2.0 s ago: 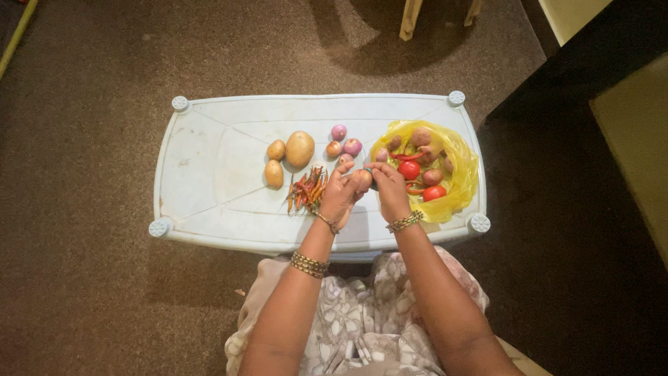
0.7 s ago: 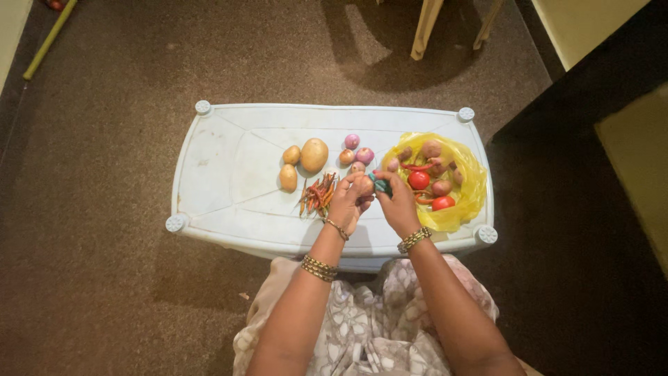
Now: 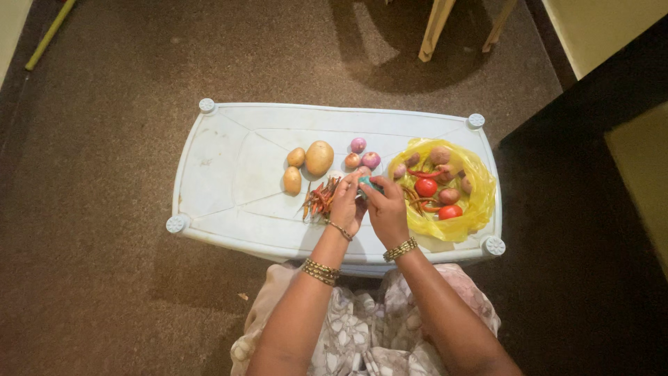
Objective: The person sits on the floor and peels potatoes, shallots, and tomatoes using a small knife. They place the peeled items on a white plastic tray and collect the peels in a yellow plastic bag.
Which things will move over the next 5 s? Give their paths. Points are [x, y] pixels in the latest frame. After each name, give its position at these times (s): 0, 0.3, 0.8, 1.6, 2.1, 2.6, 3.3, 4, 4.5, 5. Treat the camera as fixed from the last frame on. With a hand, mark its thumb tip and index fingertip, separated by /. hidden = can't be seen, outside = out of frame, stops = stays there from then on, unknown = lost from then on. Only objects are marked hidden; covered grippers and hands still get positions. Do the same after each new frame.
pink shallot: [354, 185] [367, 190] [362, 187] [375, 192] [360, 185] [376, 191] [364, 186] [375, 188] [362, 182] [378, 192]
small teal peeling tool: [366, 184] [374, 182] [373, 180] [384, 183] [364, 190] [386, 184] [385, 183] [385, 182] [368, 187] [386, 181]
left hand: [355, 177]/[361, 172] [364, 182]/[369, 174] [359, 180]/[364, 176] [375, 192]/[371, 176] [356, 182]/[357, 180] [372, 189]/[372, 175] [361, 181]/[367, 171] [376, 192]/[371, 177] [368, 189]/[362, 173] [383, 203]/[378, 181]
right hand: [370, 198]/[363, 185] [379, 189]/[376, 175] [373, 191]/[370, 182] [388, 181]/[382, 178] [366, 198]/[364, 187] [389, 184]/[382, 179] [375, 194]/[369, 184] [388, 182]/[383, 175] [373, 191]/[370, 182] [391, 182]/[386, 177]

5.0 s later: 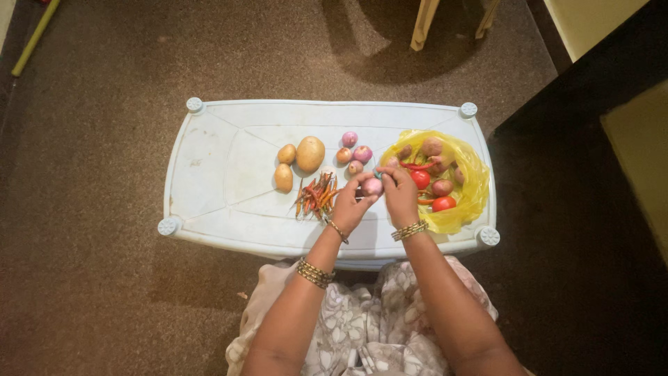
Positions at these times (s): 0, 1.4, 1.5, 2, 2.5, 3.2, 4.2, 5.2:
pink shallot: [372, 187] [368, 186] [372, 187] [354, 177] [372, 184] [356, 178] stops
small teal peeling tool: [379, 176] [376, 176] [379, 175] [359, 178] [380, 175] [358, 179] stops
left hand: [376, 198]/[372, 176] [372, 190]/[369, 173] [373, 193]/[369, 175] [354, 177]/[355, 165] [370, 191]/[371, 171] [357, 181]/[356, 167] stops
right hand: [384, 176]/[379, 171] [380, 175]/[375, 169] [384, 174]/[379, 169] [361, 186]/[360, 177] [383, 174]/[375, 171] [363, 186]/[359, 177] stops

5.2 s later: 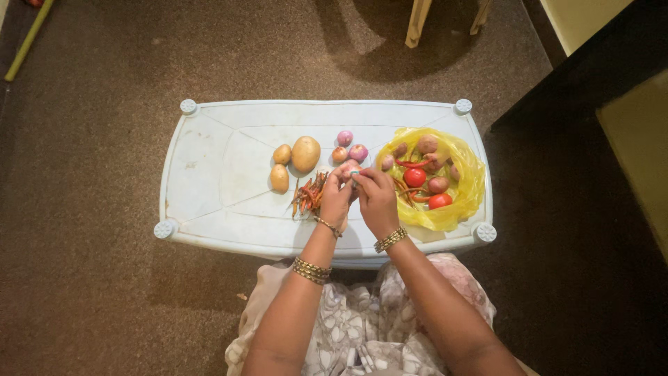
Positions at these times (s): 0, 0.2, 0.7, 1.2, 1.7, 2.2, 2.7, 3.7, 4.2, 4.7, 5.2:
pink shallot: [350, 173] [355, 178] [363, 180] [355, 177] [368, 182] [349, 176] [362, 182] [350, 178] [363, 182] [351, 177] [362, 183]
small teal peeling tool: [355, 176] [364, 178] [372, 173] [375, 174] [378, 175] [358, 176] [372, 176] [359, 180] [372, 176] [354, 180] [375, 178]
left hand: [354, 180]/[351, 165] [362, 187]/[357, 169] [368, 188]/[358, 168] [361, 185]/[354, 166] [369, 193]/[364, 167] [351, 176]/[348, 167] [358, 182]/[356, 167] [342, 174]/[349, 167] [353, 178]/[359, 174] [343, 174]/[347, 173] [363, 187]/[355, 174]
right hand: [359, 186]/[355, 176] [369, 180]/[366, 171] [377, 173]/[372, 167] [361, 182]/[358, 175] [381, 173]/[372, 170] [362, 182]/[359, 172] [374, 175]/[368, 170] [362, 186]/[361, 178] [376, 177]/[371, 171] [359, 190]/[355, 183] [376, 175]/[372, 171]

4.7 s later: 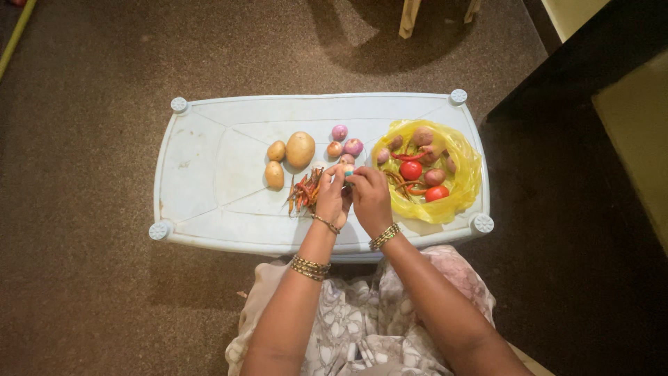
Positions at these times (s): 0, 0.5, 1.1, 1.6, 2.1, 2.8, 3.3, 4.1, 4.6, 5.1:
pink shallot: [347, 172] [358, 178] [346, 175] [363, 178] [346, 170] [354, 177] [355, 176] [348, 172] [361, 176] [349, 171]
small teal peeling tool: [350, 175] [371, 172] [352, 174] [372, 171] [354, 172] [362, 171] [363, 171] [355, 172] [370, 168] hidden
left hand: [338, 170]/[343, 168] [359, 182]/[351, 169] [346, 174]/[344, 163] [364, 183]/[360, 164] [346, 172]/[344, 159] [354, 179]/[351, 161] [355, 179]/[352, 160] [350, 174]/[348, 159] [360, 181]/[354, 167] [350, 176]/[348, 160]
right hand: [355, 185]/[350, 178] [372, 170]/[368, 166] [358, 179]/[356, 171] [376, 167]/[369, 166] [358, 180]/[357, 173] [369, 173]/[365, 167] [368, 173]/[366, 166] [359, 179]/[358, 172] [375, 168]/[368, 163] [357, 182]/[353, 171]

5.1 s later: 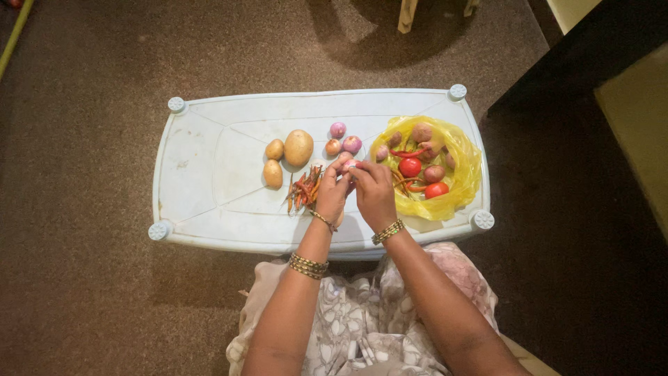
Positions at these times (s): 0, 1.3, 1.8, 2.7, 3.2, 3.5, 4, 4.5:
pink shallot: [349, 168] [354, 172] [354, 174] [363, 175] [358, 179] [369, 177] [364, 176] [333, 159]
small teal peeling tool: hidden [362, 168] [365, 166] [371, 166] [365, 172] [381, 178] [378, 186] [384, 175]
left hand: [349, 173]/[347, 157] [359, 181]/[353, 162] [360, 178]/[353, 160] [361, 179]/[358, 166] [360, 179]/[360, 167] [369, 183]/[368, 167] [369, 187]/[364, 168] [338, 165]/[329, 150]
right hand: [356, 179]/[351, 168] [368, 172]/[363, 164] [368, 168]/[366, 162] [375, 167]/[370, 161] [371, 172]/[369, 167] [382, 173]/[380, 169] [378, 179]/[377, 175] [386, 168]/[385, 163]

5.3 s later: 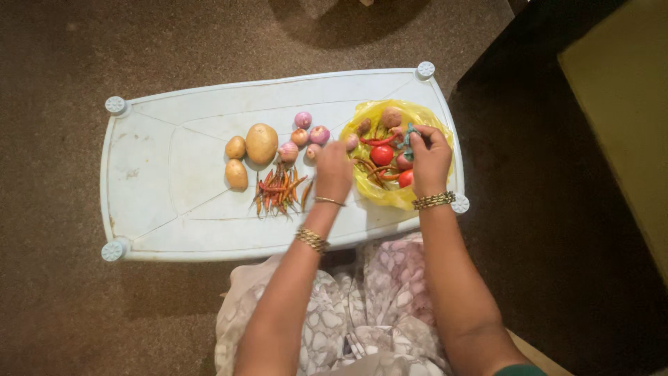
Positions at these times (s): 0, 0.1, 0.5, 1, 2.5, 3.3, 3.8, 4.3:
small teal peeling tool: [409, 141] [406, 140] [391, 146] [342, 160] [335, 163] [332, 165] [341, 160] [321, 167]
round red tomato: [382, 155] [382, 155] [383, 156] [328, 171] [329, 169] [320, 167] [328, 168] [317, 164]
left hand: [355, 162]/[348, 146] [375, 164]/[371, 145] [389, 165]/[377, 143] [328, 173]/[320, 158] [332, 174]/[326, 153] [319, 168]/[315, 150] [324, 170]/[318, 155] [312, 164]/[310, 156]
right hand: [412, 133]/[411, 127] [410, 132]/[409, 127] [394, 139]/[394, 131] [344, 164]/[342, 153] [344, 167]/[335, 156] [339, 167]/[334, 159] [347, 160]/[338, 153] [329, 175]/[324, 167]

